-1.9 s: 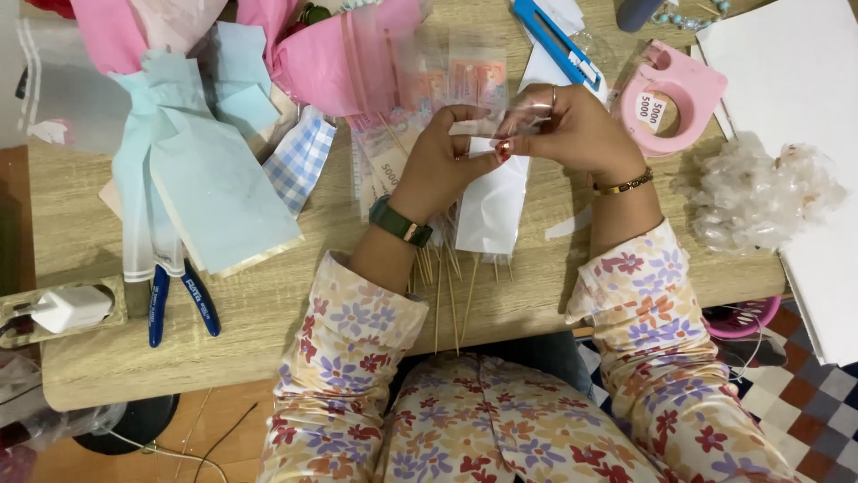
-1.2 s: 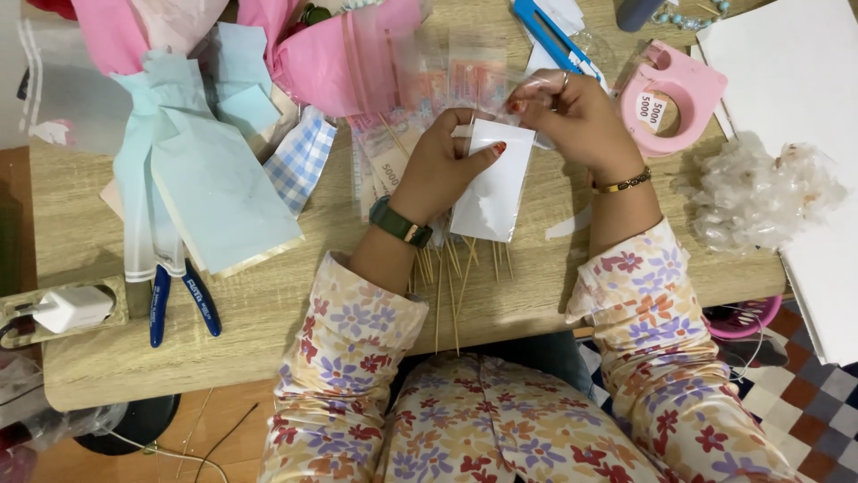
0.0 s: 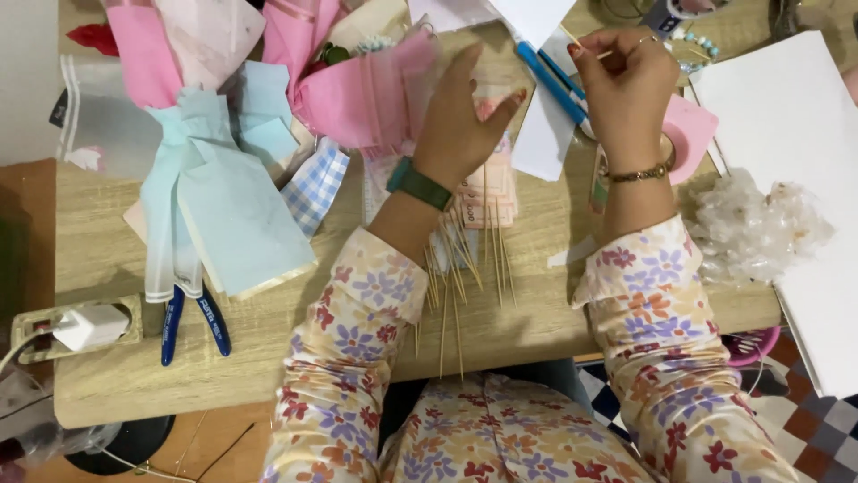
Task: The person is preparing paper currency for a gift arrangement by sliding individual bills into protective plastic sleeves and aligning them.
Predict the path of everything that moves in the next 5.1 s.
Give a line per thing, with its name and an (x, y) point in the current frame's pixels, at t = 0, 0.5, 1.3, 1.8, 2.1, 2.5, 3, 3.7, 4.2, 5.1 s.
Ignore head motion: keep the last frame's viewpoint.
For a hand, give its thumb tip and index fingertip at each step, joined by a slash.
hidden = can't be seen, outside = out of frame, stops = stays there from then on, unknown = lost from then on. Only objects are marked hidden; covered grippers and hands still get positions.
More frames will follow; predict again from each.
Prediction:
skewered clear sleeve with white card: (528, 11) (528, 8) (542, 33) (542, 33) (542, 33) (542, 33) hidden hidden hidden hidden
clear plastic sleeve on skewer: (493, 164) (493, 164) (493, 164) (506, 129) (471, 134) (498, 177) (507, 201) (505, 210) (502, 212) (499, 220)
5000 rupiah banknote: (493, 164) (493, 164) (493, 164) (506, 129) (472, 134) (499, 180) (508, 203) (507, 214) stops
left hand: (521, 96)/(481, 44) (503, 126)/(473, 100) (481, 166)/(471, 134) (497, 156)/(484, 131) (474, 151)/(459, 125) (496, 154)/(496, 147) (509, 176)/(464, 189) (504, 188)/(503, 178) (507, 189)/(505, 177) (517, 204)/(511, 185)
right hand: (577, 48)/(583, 49) (538, 3)/(544, 4) (491, 144)/(514, 129) (509, 126)/(520, 97) (494, 141)/(484, 125) (516, 132)/(520, 101) (553, 109)/(531, 130) (531, 131)/(538, 160) (523, 173)/(526, 171) (525, 176)/(525, 170)

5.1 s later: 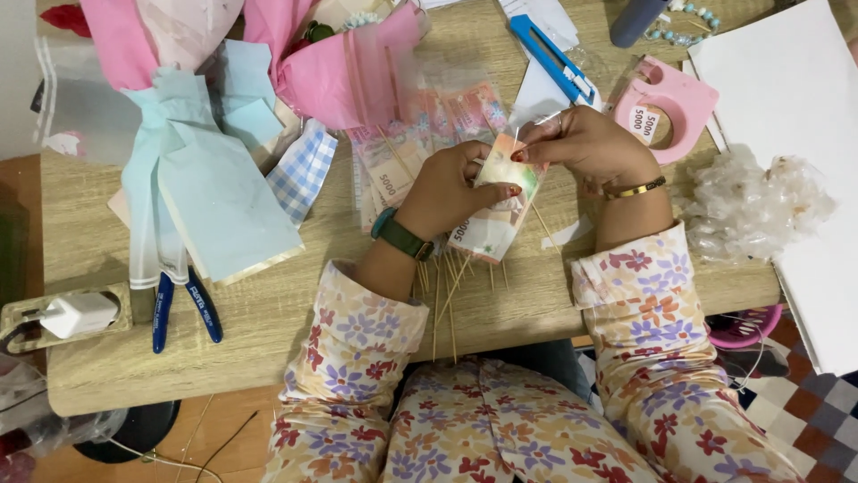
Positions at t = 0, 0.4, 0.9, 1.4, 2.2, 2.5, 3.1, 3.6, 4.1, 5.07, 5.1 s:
pink tape dispenser: (664, 109) (664, 109) (664, 109) (664, 109) (664, 109) (664, 109) (690, 94) (692, 102) (687, 107) (678, 110) (678, 110)
clear plastic sleeve on skewer: (493, 201) (497, 202) (500, 200) (475, 146) (474, 127) stops
5000 rupiah banknote: (497, 197) (506, 181) (518, 154) (599, 85) (554, 69) (606, 94) (608, 144) (632, 149) (660, 130) stops
left hand: (512, 185)/(506, 165) (511, 182)/(500, 165) (513, 194)/(502, 185) (489, 150)/(467, 111) (537, 156)/(540, 143) (558, 126)/(573, 104) (574, 155)/(587, 122) (618, 162)/(613, 135) (559, 143)/(550, 115) (500, 188)/(497, 148) (501, 188)/(497, 148)
right hand: (520, 156)/(520, 150) (525, 139)/(523, 138) (528, 116)/(531, 112) (641, 42)/(653, 39) (571, 96)/(599, 34) (614, 146)/(657, 99) (673, 142)/(670, 127) (680, 163)/(670, 135) (620, 153)/(631, 117) (545, 121)/(544, 97) (547, 120)/(545, 95)

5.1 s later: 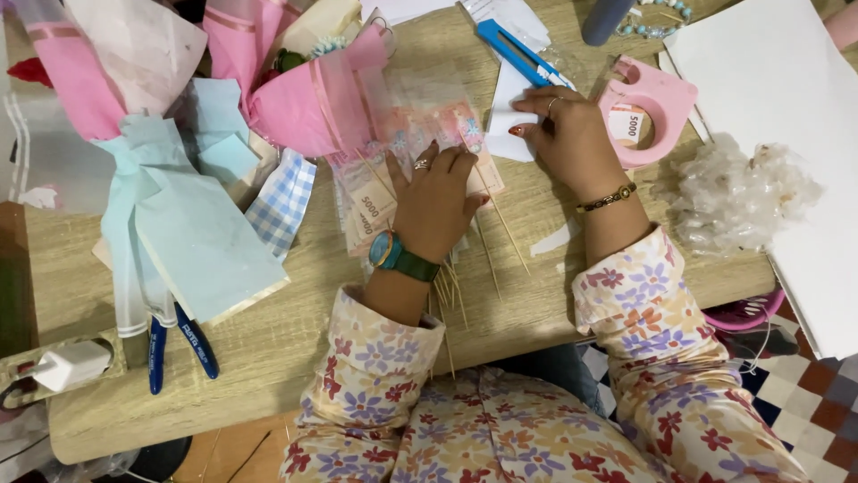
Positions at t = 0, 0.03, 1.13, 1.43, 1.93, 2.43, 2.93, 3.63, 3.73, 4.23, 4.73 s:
clear plastic sleeve on skewer: (439, 148) (439, 148) (439, 148) (439, 148) (439, 148) (465, 192) (473, 206) stops
white paper card: (513, 113) (514, 112) (476, 134) (521, 108) (518, 110) (524, 118) (552, 88) (530, 79) (531, 82) (535, 81) (521, 103)
left hand: (480, 198)/(473, 159) (481, 198)/(472, 159) (480, 156)/(468, 139) (459, 158)/(423, 130) (444, 164)/(438, 119) (468, 145)/(476, 133) (481, 154)/(487, 144) (499, 166)/(498, 158) stops
right hand: (518, 128)/(515, 105) (520, 128)/(516, 103) (489, 141)/(500, 91) (520, 112)/(523, 97) (521, 110)/(527, 89) (524, 120)/(515, 101) (555, 85)/(553, 75) (533, 94)/(542, 74) (532, 98)/(544, 71) (538, 92)/(550, 61) (539, 92)/(535, 97)

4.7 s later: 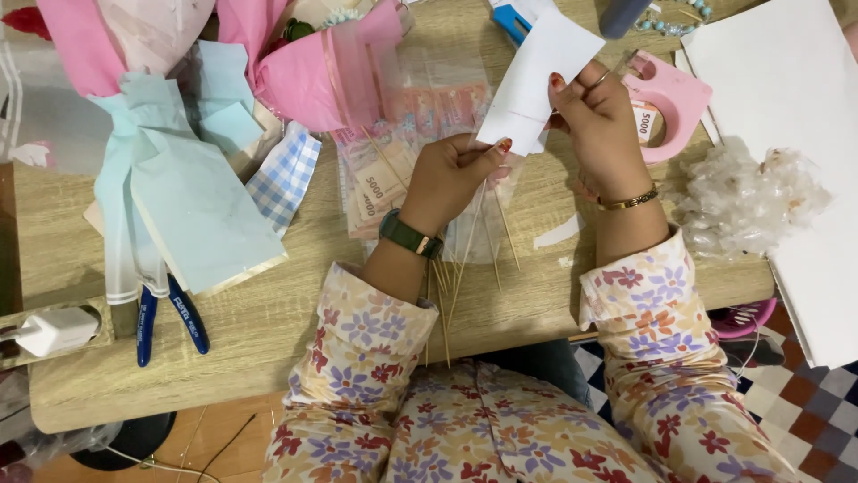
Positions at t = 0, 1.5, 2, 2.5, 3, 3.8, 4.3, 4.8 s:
clear plastic sleeve on skewer: (484, 196) (491, 191) (492, 191) (493, 189) (489, 194) (496, 185) (500, 182) (467, 135)
white paper card: (539, 83) (496, 171) (496, 185) (495, 184) (490, 195) (495, 186) (500, 183) (467, 135)
left hand: (507, 151)/(507, 146) (513, 157)/(509, 165) (513, 161)/(513, 165) (515, 157)/(510, 166) (511, 155)/(499, 171) (519, 169)/(515, 148) (519, 170)/(513, 159) (478, 112)/(464, 116)
right hand: (554, 79)/(549, 84) (512, 120)/(518, 115) (510, 133)/(515, 130) (514, 129)/(517, 122) (509, 141)/(510, 134) (506, 140)/(511, 129) (539, 85)/(540, 85) (490, 168)/(489, 125)

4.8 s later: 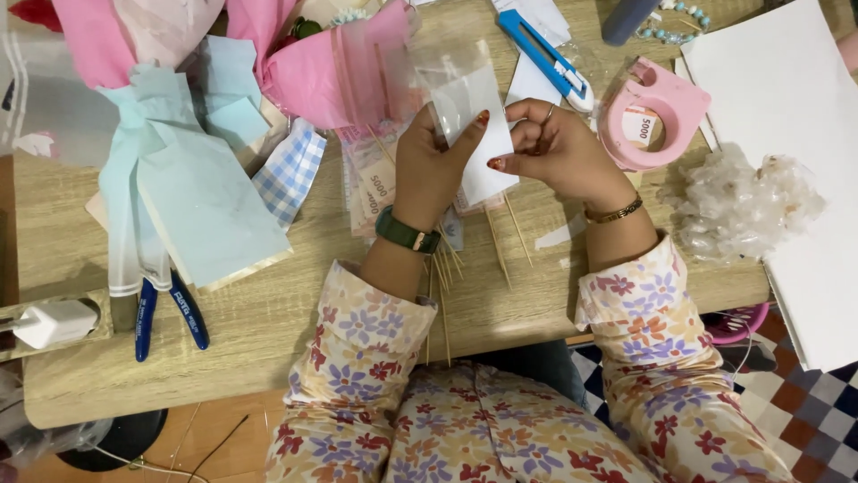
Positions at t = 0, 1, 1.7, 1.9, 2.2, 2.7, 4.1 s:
clear plastic sleeve on skewer: (473, 134) (534, 16) outside outside outside (530, 4) (530, 4)
white paper card: (473, 134) (534, 16) outside outside outside (530, 4) (530, 4)
clear plastic sleeve on skewer: hidden (485, 139) (485, 139) (485, 139) (485, 139) (485, 139) (466, 116)
5000 rupiah banknote: hidden (485, 139) (485, 139) (485, 139) (485, 139) (485, 139) (466, 116)
left hand: (484, 112)/(470, 115) (483, 134)/(482, 105) (482, 82)/(465, 36) (473, 49)/outside (490, 52)/(453, 11) (452, 133)/(465, 114) (481, 143)/(463, 106)
right hand: (495, 167)/(494, 125) (565, 95)/(560, 81) outside outside outside (496, 101)/(491, 90) (497, 121)/(475, 110)

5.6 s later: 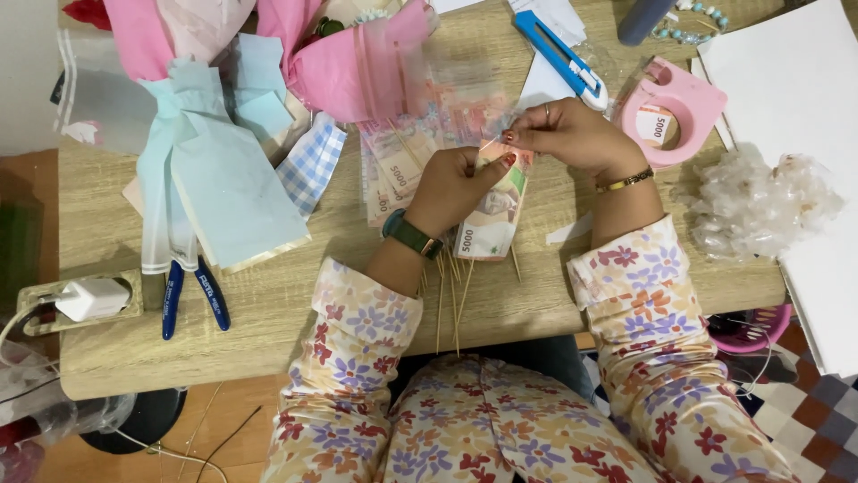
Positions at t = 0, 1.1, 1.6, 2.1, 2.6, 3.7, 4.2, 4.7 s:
pink tape dispenser: (672, 109) (672, 109) (672, 109) (672, 109) (672, 109) (672, 109) (678, 108) (693, 82)
clear plastic sleeve on skewer: (493, 199) (504, 204) (495, 207) (496, 203) (489, 208) (476, 124) stops
5000 rupiah banknote: (493, 200) (508, 196) (502, 189) (502, 177) (518, 116) (589, 70) (630, 84) (615, 160)
left hand: (499, 165)/(492, 182) (525, 201)/(475, 192) (521, 189)/(493, 192) (518, 181)/(504, 185) (516, 185)/(511, 182) (552, 121)/(540, 110) (597, 65)/(600, 49) (599, 142)/(611, 144)
right hand: (503, 140)/(508, 149) (529, 137)/(521, 138) (532, 118)/(585, 152) (533, 106)/(572, 146) (533, 91)/(546, 39) (576, 128)/(646, 74) (647, 170)/(669, 128) (678, 132)/(686, 108)

